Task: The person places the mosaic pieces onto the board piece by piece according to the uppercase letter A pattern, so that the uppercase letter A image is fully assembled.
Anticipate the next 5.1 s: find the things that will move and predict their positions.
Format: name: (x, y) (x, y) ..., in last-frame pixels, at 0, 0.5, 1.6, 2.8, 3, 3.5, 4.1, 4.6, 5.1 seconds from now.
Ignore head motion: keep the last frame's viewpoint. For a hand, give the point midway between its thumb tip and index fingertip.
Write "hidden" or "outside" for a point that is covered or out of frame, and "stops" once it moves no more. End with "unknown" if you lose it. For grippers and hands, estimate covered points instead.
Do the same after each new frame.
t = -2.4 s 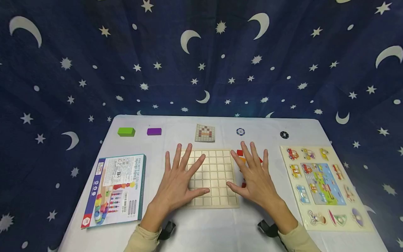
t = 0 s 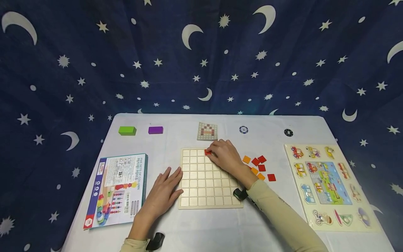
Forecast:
red square tile: (262, 159) (262, 159) (260, 157) (216, 158) stops
red square tile: (256, 162) (256, 162) (256, 162) (256, 162) (256, 162) (256, 162) (253, 159) (228, 165) (223, 166)
right hand: (208, 154) (228, 155) (261, 158) (219, 161) (232, 160) (262, 162) (254, 160) (229, 168) (225, 169)

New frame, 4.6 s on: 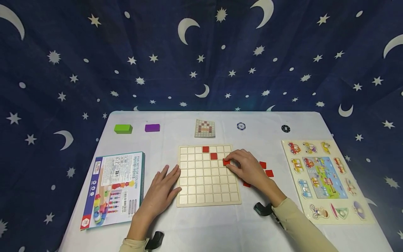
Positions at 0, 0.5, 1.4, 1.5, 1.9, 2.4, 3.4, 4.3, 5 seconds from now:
red square tile: (263, 165) (263, 165) (264, 163) (265, 163) (261, 161) (227, 170) (223, 171) stops
red square tile: (269, 173) (269, 173) (269, 173) (269, 173) (269, 173) (269, 173) hidden (267, 169) (224, 180)
right hand: (227, 165) (223, 166) (263, 165) (264, 165) (262, 163) (228, 172) (246, 168) (266, 170) (226, 183)

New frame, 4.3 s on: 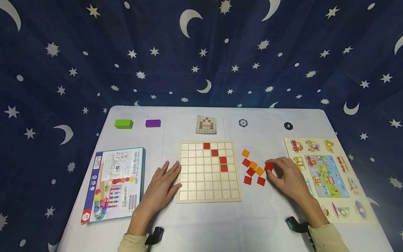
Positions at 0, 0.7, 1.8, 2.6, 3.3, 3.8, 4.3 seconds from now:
red square tile: (269, 167) (225, 177) stops
red square tile: (246, 162) (246, 162) (241, 161) (199, 153) stops
red square tile: (251, 172) (251, 172) (251, 172) (251, 172) (251, 172) (251, 172) (234, 163)
right hand: (268, 168) (226, 180) (242, 162) (200, 155) (238, 166) (253, 174) (234, 165)

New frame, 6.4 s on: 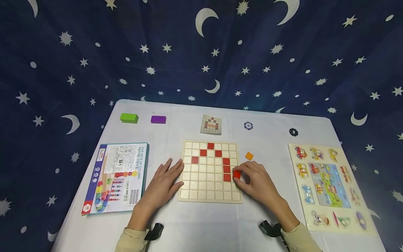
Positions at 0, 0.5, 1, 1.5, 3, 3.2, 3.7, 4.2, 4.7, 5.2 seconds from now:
red square tile: (237, 174) (197, 168) stops
red square tile: (264, 185) (264, 185) (264, 185) (263, 185) (194, 176) stops
orange square tile: (249, 156) (249, 156) (249, 156) (249, 156) (249, 156) (249, 156) (248, 157) (239, 157) (215, 165) (203, 168)
right hand: (235, 176) (197, 170) (197, 172) (252, 180) (193, 179) (195, 178) (247, 156) (241, 158) (216, 166) (204, 171)

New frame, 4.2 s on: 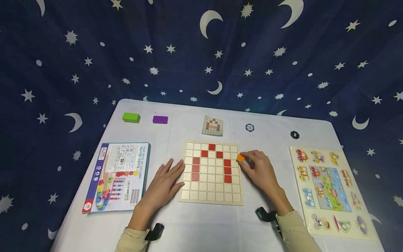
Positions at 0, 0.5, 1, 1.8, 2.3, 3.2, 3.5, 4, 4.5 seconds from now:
orange square tile: (241, 158) (216, 166) (204, 169) stops
orange square tile: (257, 170) (257, 170) (257, 170) (257, 170) (257, 170) (218, 170) (212, 170) stops
right hand: (242, 159) (217, 167) (205, 172) (243, 169) (259, 171) (220, 170) (213, 172) (222, 174) (260, 175)

